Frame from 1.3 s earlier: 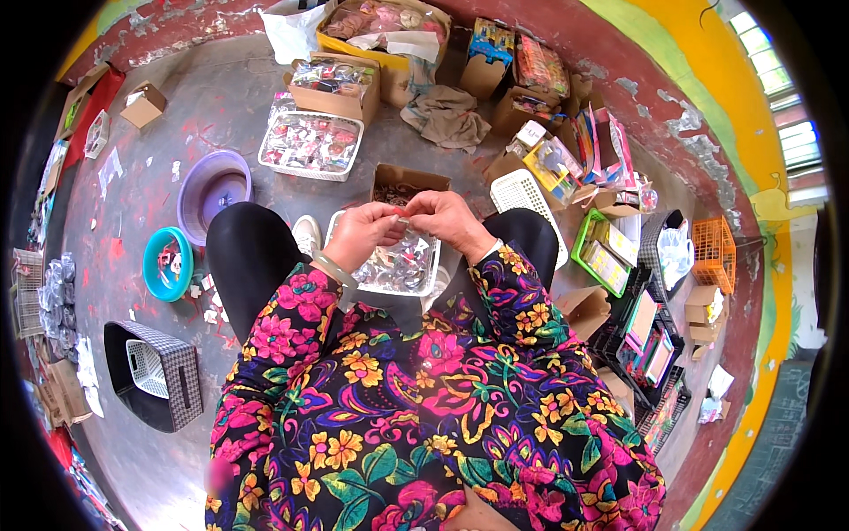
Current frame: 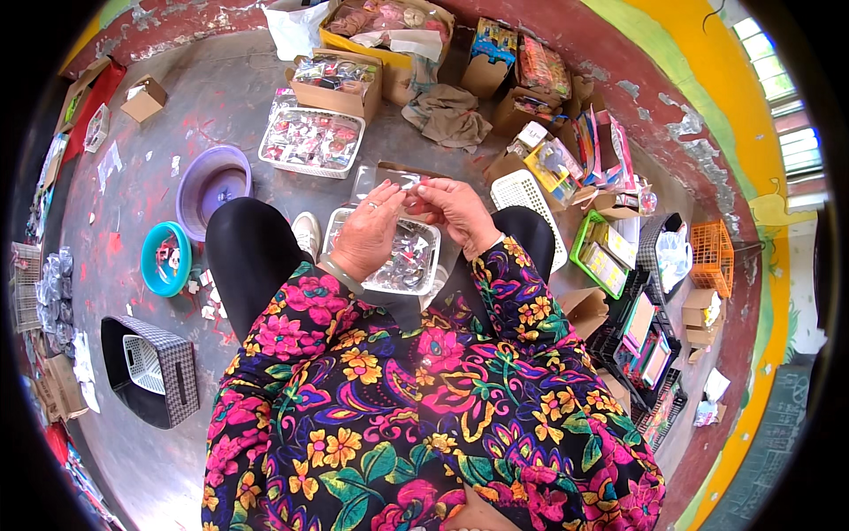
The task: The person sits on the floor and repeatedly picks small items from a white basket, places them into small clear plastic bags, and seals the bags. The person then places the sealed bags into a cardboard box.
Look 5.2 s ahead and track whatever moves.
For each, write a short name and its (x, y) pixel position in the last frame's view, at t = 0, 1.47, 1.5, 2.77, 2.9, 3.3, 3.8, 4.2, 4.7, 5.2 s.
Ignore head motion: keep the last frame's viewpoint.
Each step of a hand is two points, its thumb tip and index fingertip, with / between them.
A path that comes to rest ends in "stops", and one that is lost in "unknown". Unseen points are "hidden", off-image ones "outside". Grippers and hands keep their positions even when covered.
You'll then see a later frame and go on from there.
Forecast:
small clear plastic bag with red strip: (402, 190) (404, 223) (404, 223) (405, 228) (404, 227) (399, 231) (393, 237) (416, 256) (403, 261) (410, 249)
left hand: (394, 216)/(400, 194) (395, 222)/(405, 221) (395, 222)/(405, 221) (405, 230)/(412, 220) (404, 225)/(406, 217) (387, 228)/(391, 219) (378, 233)/(385, 228) (398, 259)/(403, 253) (389, 264)/(392, 258) (398, 252)/(402, 248)
right hand: (422, 187)/(414, 191) (416, 218)/(412, 217) (415, 219)/(412, 217) (408, 232)/(416, 220) (405, 226)/(411, 215) (393, 226)/(400, 215) (441, 156)/(437, 154) (430, 207)/(425, 209) (407, 227)/(414, 222) (405, 168)/(405, 170)

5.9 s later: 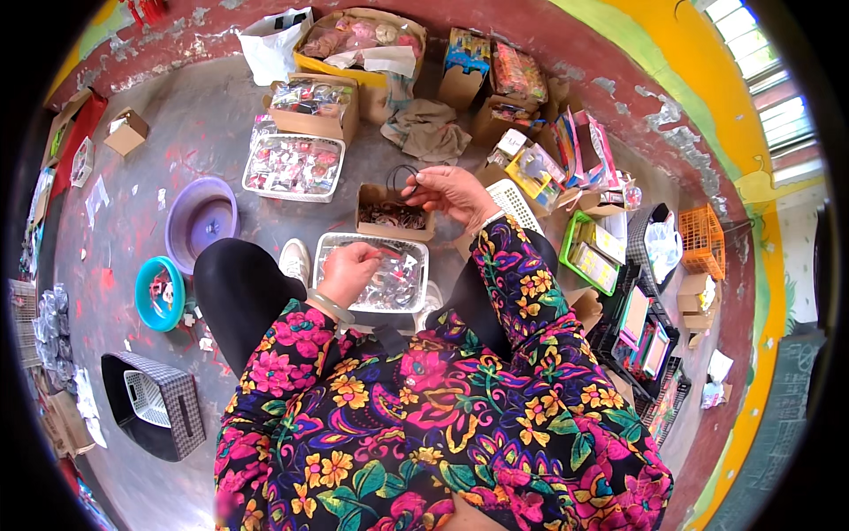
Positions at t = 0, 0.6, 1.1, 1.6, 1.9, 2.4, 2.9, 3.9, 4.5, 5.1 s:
small clear plastic bag with red strip: (387, 258) (396, 272) (389, 275) (388, 276) (389, 279) (397, 271) (409, 271) (367, 224) (338, 215) (334, 214)
cream hair tie with knot ornament: hidden hidden hidden hidden hidden (381, 220) (390, 203) (383, 168) (367, 196) (355, 191)
pale hair tie with lilac bead: hidden hidden hidden hidden hidden hidden hidden (398, 159) (401, 177) (407, 176)
left hand: (376, 261)/(377, 259) (389, 277)/(391, 273) (377, 280)/(382, 275) (376, 281)/(381, 276) (376, 284)/(381, 278) (386, 278)/(390, 271) (397, 271)/(397, 266) (369, 227)/(375, 216) (342, 213)/(348, 203) (331, 211)/(338, 200)
right hand: (420, 174)/(411, 183) (407, 214)/(409, 212) (404, 229)/(407, 230) (387, 232)/(387, 229) (393, 236)/(392, 232) (384, 220)/(390, 217) (395, 198)/(397, 196) (402, 169)/(389, 159) (412, 168)/(392, 157) (422, 160)/(413, 160)

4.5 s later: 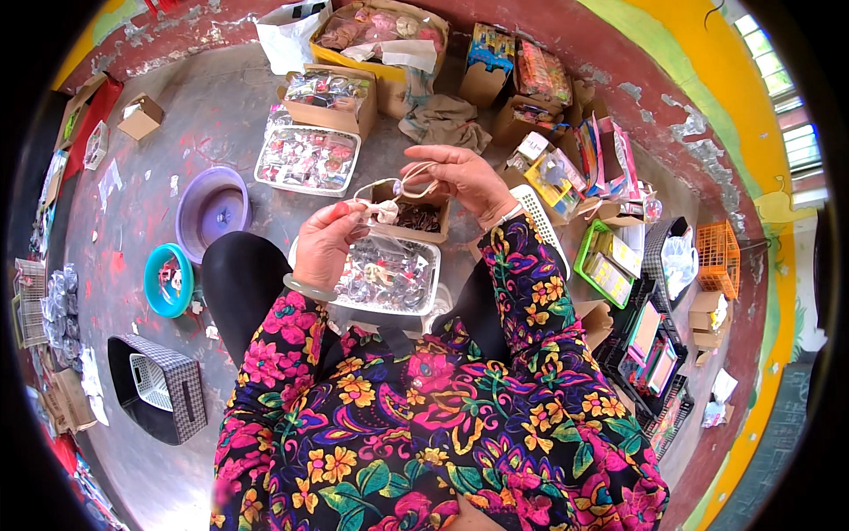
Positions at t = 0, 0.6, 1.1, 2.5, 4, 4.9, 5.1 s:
small clear plastic bag with red strip: (348, 216) (343, 215) (345, 214) (384, 240) stops
cream hair tie with knot ornament: (378, 199) (366, 192) (373, 194) (387, 220) (380, 222) stops
left hand: (352, 215)/(358, 205) (340, 212)/(348, 201) (346, 212)/(353, 203) (382, 233)/(391, 230) (390, 240)/(397, 228) (389, 242)/(393, 229) (388, 241)/(390, 224)
right hand: (427, 172)/(407, 158) (438, 162)/(429, 162) (402, 180)/(402, 183) (401, 219)/(399, 212) (397, 227)/(399, 219) (386, 227)/(392, 217) (388, 231)/(396, 221)

